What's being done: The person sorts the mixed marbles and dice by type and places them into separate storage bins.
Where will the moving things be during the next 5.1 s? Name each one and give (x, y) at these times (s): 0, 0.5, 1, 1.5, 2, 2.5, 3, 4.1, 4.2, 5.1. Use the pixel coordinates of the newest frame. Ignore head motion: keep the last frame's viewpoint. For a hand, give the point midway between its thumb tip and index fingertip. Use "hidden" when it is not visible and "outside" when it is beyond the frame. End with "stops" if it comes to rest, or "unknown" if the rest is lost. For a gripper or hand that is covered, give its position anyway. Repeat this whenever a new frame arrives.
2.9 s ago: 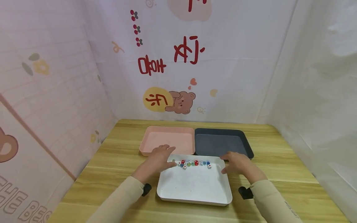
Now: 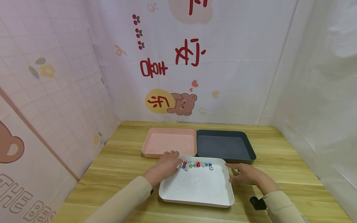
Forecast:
white die: (181, 165) (181, 165) (180, 164) (180, 163) (179, 162) hidden hidden hidden hidden (170, 150)
left hand: (180, 168) (180, 166) (181, 166) (181, 166) (178, 163) (174, 156) (172, 150) stops

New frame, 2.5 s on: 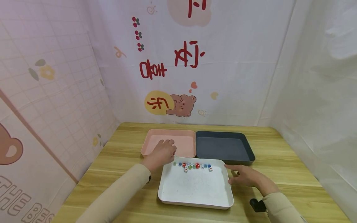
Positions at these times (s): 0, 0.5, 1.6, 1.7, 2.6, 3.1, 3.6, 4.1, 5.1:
left hand: (173, 157) (171, 151) (170, 150) (170, 150) (171, 152) (172, 153) (172, 158) (174, 162) (178, 168)

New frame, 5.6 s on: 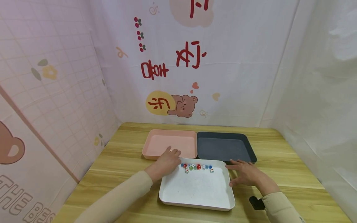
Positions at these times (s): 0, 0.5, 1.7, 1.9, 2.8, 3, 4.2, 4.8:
left hand: (177, 165) (177, 164) (184, 167) (187, 165) (211, 139) (212, 136) (216, 146) (212, 144)

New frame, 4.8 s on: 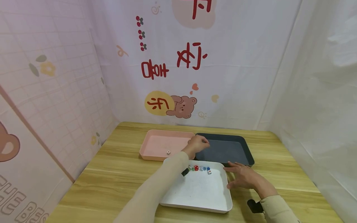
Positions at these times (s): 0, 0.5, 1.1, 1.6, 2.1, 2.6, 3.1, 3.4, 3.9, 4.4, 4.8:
left hand: (211, 146) (212, 146) (205, 148) (201, 151) (193, 155) (187, 165) (186, 172) (186, 174) stops

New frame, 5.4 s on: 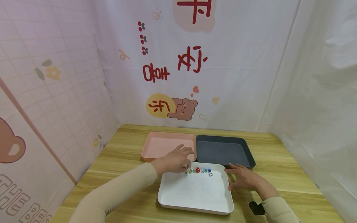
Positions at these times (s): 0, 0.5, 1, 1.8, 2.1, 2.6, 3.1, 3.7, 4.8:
white die: (186, 166) (184, 154) (174, 144) (165, 144) (164, 146) (163, 149) (162, 152) (163, 153) hidden
left hand: (188, 171) (184, 157) (173, 147) (164, 147) (164, 148) (162, 153) (162, 156) (163, 155) (177, 155)

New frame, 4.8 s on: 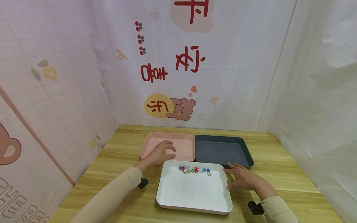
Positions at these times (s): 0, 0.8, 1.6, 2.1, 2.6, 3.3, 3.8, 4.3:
left hand: (175, 155) (179, 168) (180, 170) (180, 171) (179, 171) (183, 167) (193, 154) (205, 147)

